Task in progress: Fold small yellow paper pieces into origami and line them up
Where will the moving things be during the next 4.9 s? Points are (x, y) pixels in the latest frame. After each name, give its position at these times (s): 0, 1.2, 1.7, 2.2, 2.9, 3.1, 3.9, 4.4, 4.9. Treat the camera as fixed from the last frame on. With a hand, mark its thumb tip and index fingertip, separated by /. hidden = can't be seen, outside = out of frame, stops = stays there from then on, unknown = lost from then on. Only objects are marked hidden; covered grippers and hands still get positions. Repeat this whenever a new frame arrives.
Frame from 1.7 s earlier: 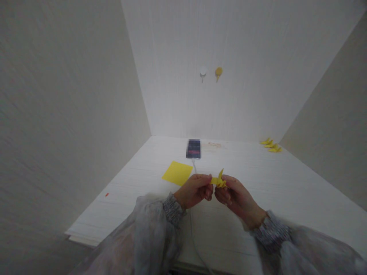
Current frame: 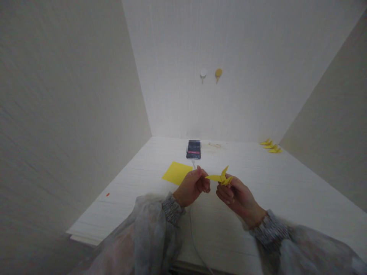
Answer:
yellow origami crane: (222, 180) (220, 180) (215, 185) (216, 185) (215, 176) (214, 183) stops
left hand: (201, 168)/(206, 180) (207, 178)/(207, 164) (214, 185)/(215, 179) (215, 185)/(216, 180) (213, 177)/(211, 176) (213, 176)/(215, 179) (217, 182)/(216, 182) stops
right hand: (225, 176)/(228, 188) (224, 176)/(225, 187) (215, 179)/(217, 192) (222, 181)/(221, 190) (222, 179)/(219, 167) (222, 179)/(215, 172) (221, 183)/(212, 175) (221, 184)/(212, 179) (221, 180)/(214, 175)

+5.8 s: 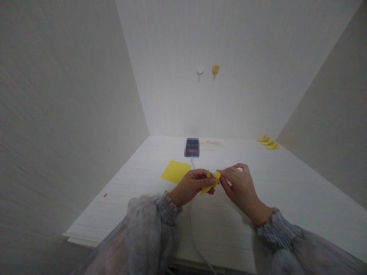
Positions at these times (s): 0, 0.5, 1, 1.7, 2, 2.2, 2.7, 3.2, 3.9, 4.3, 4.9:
left hand: (215, 181)/(214, 180) (214, 181)/(213, 180) (211, 177)/(209, 172) (212, 175)/(210, 174) (212, 176)/(210, 173) (212, 176)/(210, 174) (214, 177)/(210, 176) (211, 175)/(209, 173) stops
right hand: (221, 176)/(217, 176) (221, 175)/(218, 177) (220, 176)/(215, 171) (217, 178)/(216, 178) (218, 178)/(216, 177) (217, 178)/(215, 174) (217, 178)/(216, 178) (218, 175)/(219, 179) (216, 176)/(219, 180) (215, 178)/(219, 183) (216, 181)/(219, 185)

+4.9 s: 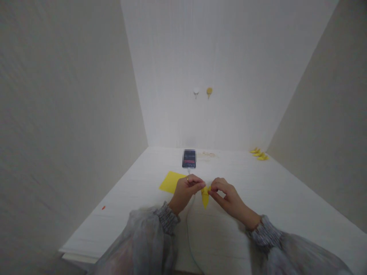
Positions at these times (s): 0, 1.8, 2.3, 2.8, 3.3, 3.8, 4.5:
yellow origami crane: (205, 194) hidden (267, 162) (267, 162) stops
left hand: (204, 184)/(202, 184) (206, 193)/(202, 201) (206, 192)/(202, 200) (206, 192)/(202, 200) (206, 193)/(201, 200) (206, 192)/(202, 199) (193, 186)/(193, 185)

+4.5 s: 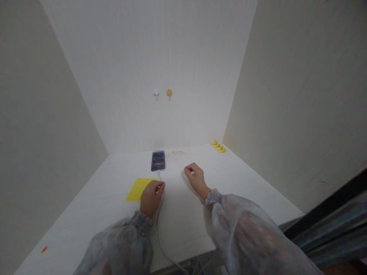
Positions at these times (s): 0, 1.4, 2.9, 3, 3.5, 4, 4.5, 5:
yellow square paper sheet: (140, 189) (143, 181) (169, 184) (174, 184) (180, 190) (181, 188) (181, 188) (181, 196)
left hand: (163, 185)/(163, 185) (141, 186)/(142, 187) (157, 183)/(161, 183) (162, 183)/(164, 181) (170, 186)/(172, 185) (168, 184)/(170, 180) (165, 179)/(173, 185) (173, 188)/(174, 188)
right hand: (187, 169)/(186, 171) (160, 201)/(157, 203) (173, 184)/(170, 184) (177, 183)/(174, 183) (182, 185)/(177, 183) (181, 185)/(176, 179) (182, 191)/(175, 184) (184, 195)/(175, 179)

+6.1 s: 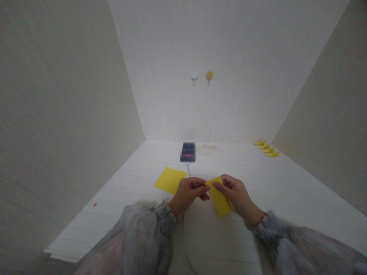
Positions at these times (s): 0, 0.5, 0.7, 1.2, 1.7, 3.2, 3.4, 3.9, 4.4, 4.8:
yellow square paper sheet: (218, 196) (219, 196) (219, 196) (219, 195) (219, 196) (219, 203) (223, 205) (220, 204) (217, 202) (206, 192)
left hand: (211, 188)/(208, 186) (210, 188)/(208, 185) (210, 187)/(208, 185) (210, 187)/(207, 185) (210, 187)/(207, 185) (207, 187)/(207, 191) (209, 190)/(208, 194) (209, 187)/(208, 192) (207, 184)/(205, 185) (196, 177)/(194, 179)
right hand: (214, 184)/(216, 186) (214, 183)/(216, 186) (214, 183)/(215, 185) (214, 184)/(215, 185) (214, 184)/(215, 185) (217, 179)/(215, 188) (215, 181)/(214, 190) (212, 183)/(211, 191) (209, 183)/(209, 191) (198, 156)/(196, 149)

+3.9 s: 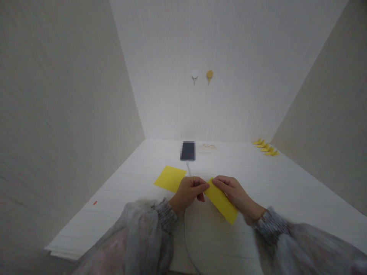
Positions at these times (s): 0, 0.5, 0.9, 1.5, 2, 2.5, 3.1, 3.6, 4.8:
yellow square paper sheet: (221, 201) (218, 199) (206, 189) (205, 188) (208, 189) (216, 199) (218, 199) (218, 200) (220, 203)
left hand: (210, 185)/(209, 189) (207, 181)/(205, 183) (197, 174)/(195, 177) (196, 174)/(194, 176) (198, 176)/(196, 178) (204, 181)/(204, 184) (205, 183)/(206, 187) (207, 185)/(206, 186) (208, 190)/(207, 191)
right hand: (213, 180)/(212, 188) (210, 180)/(209, 188) (198, 155)/(196, 148) (194, 154)/(190, 147) (206, 163)/(199, 171) (208, 184)/(207, 190) (211, 184)/(209, 191) (210, 186)/(209, 191) (209, 190)/(210, 194)

